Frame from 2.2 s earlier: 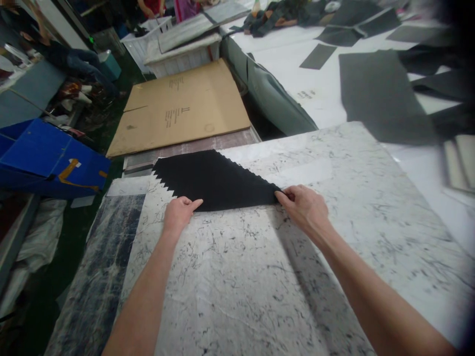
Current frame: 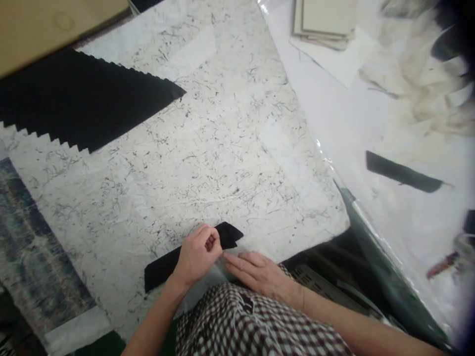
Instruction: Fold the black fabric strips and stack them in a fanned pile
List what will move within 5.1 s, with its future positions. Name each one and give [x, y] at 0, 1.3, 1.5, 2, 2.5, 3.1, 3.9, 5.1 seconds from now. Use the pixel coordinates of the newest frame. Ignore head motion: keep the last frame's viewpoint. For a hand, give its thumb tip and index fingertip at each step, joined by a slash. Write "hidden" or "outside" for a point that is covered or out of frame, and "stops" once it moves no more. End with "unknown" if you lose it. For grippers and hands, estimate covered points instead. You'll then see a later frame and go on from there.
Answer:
black fabric strip: [182, 259] [101, 234] [132, 208] [153, 144] [141, 116] stops
black fabric strip: hidden [187, 249] [187, 249] [187, 249] [187, 249] [187, 249] [187, 249] [186, 268]
left hand: [215, 241]/[217, 246] [114, 199]/[99, 173] [161, 172]/[155, 148] [115, 162]/[121, 165] [99, 133]/[100, 146] [105, 134]/[105, 148] [111, 156]/[103, 150] [216, 248]/[221, 249]
right hand: [242, 281]/[227, 267] [207, 217]/[197, 198] [159, 169]/[159, 155] [183, 107]/[193, 120] [176, 89]/[187, 98] [177, 87]/[187, 97] [204, 49]/[205, 61] [256, 271]/[234, 271]

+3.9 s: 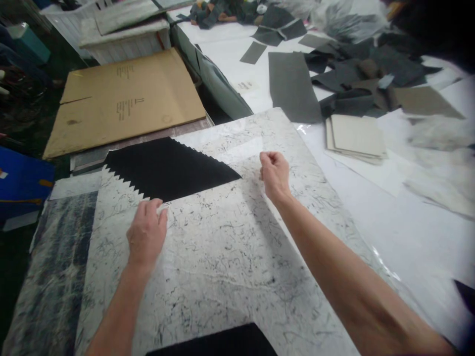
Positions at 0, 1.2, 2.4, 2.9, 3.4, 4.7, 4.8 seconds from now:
black fabric strip: [212, 344] outside outside outside outside [243, 354] outside
left hand: [168, 211]/[164, 204] outside outside/[147, 348] outside outside outside/[201, 344] outside/[244, 340]
right hand: [260, 155]/[257, 159] outside outside outside outside [302, 320]/[305, 322] [309, 320]/[308, 305]

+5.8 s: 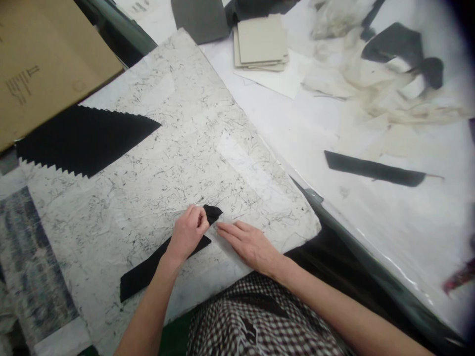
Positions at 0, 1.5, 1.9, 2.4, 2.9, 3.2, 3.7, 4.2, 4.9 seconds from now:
black fabric strip: [175, 240] hidden [164, 225] [153, 170] [127, 149] stops
right hand: [230, 239]/[217, 232] [220, 230]/[210, 225] [173, 203]/[180, 207] [175, 132]/[185, 144] [151, 126]/[164, 130] [153, 123]/[164, 127] [153, 122]/[164, 128] [155, 121]/[164, 126] [184, 121]/[186, 120]

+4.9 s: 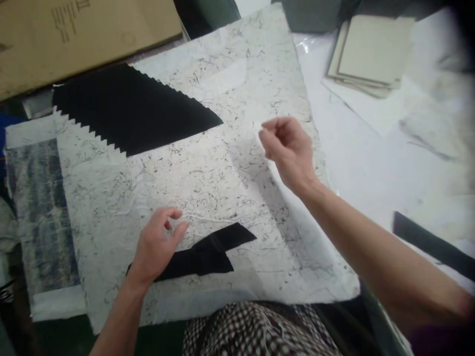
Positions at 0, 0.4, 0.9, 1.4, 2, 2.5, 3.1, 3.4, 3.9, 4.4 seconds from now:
black fabric strip: [219, 244] [219, 246] [198, 261] [195, 261] [207, 261] [203, 229] [173, 136] stops
left hand: [184, 222]/[179, 215] [204, 265]/[213, 246] [173, 279]/[185, 282] [175, 274]/[181, 265] [204, 279]/[200, 272] [165, 231]/[163, 232] [133, 146]/[126, 143] [134, 147]/[123, 143] [138, 147]/[126, 145] [138, 148]/[127, 146]
right hand: [264, 133]/[265, 130] [248, 246]/[238, 241] [204, 270]/[187, 248] [196, 261]/[204, 260] [209, 269]/[213, 271] [227, 224]/[235, 227] [209, 122]/[220, 131] [213, 121]/[221, 126] [215, 118]/[221, 125] [217, 117]/[223, 121]

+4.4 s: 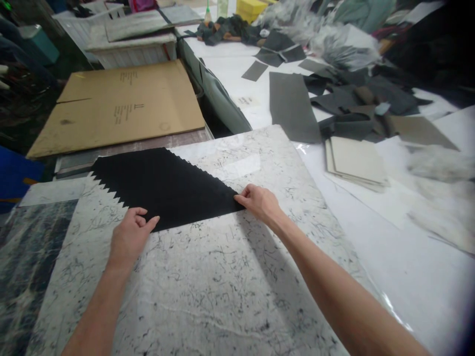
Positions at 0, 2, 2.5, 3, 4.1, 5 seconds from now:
black fabric strip: [197, 209] [198, 221] [198, 221] [198, 221] hidden hidden
black fabric strip: hidden outside outside outside [213, 215] [208, 214]
left hand: [157, 217]/[146, 214] outside unknown
right hand: [239, 196]/[244, 199] outside unknown

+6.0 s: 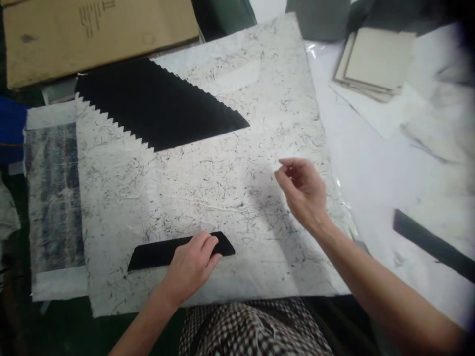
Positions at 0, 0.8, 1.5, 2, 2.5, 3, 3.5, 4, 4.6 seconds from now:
black fabric strip: [178, 251] [173, 261] [180, 244] [189, 224] [217, 148] [202, 120] [204, 121] [207, 122] [200, 124]
left hand: [217, 254]/[217, 245] [200, 250]/[199, 252] unknown
right hand: [280, 173]/[282, 163] [229, 279]/[216, 263] [232, 277]/[217, 264] [209, 225]/[206, 205] [261, 143]/[260, 154] [245, 122]/[250, 129] [246, 121]/[250, 127] [249, 119]/[251, 126] [251, 124]/[240, 121]

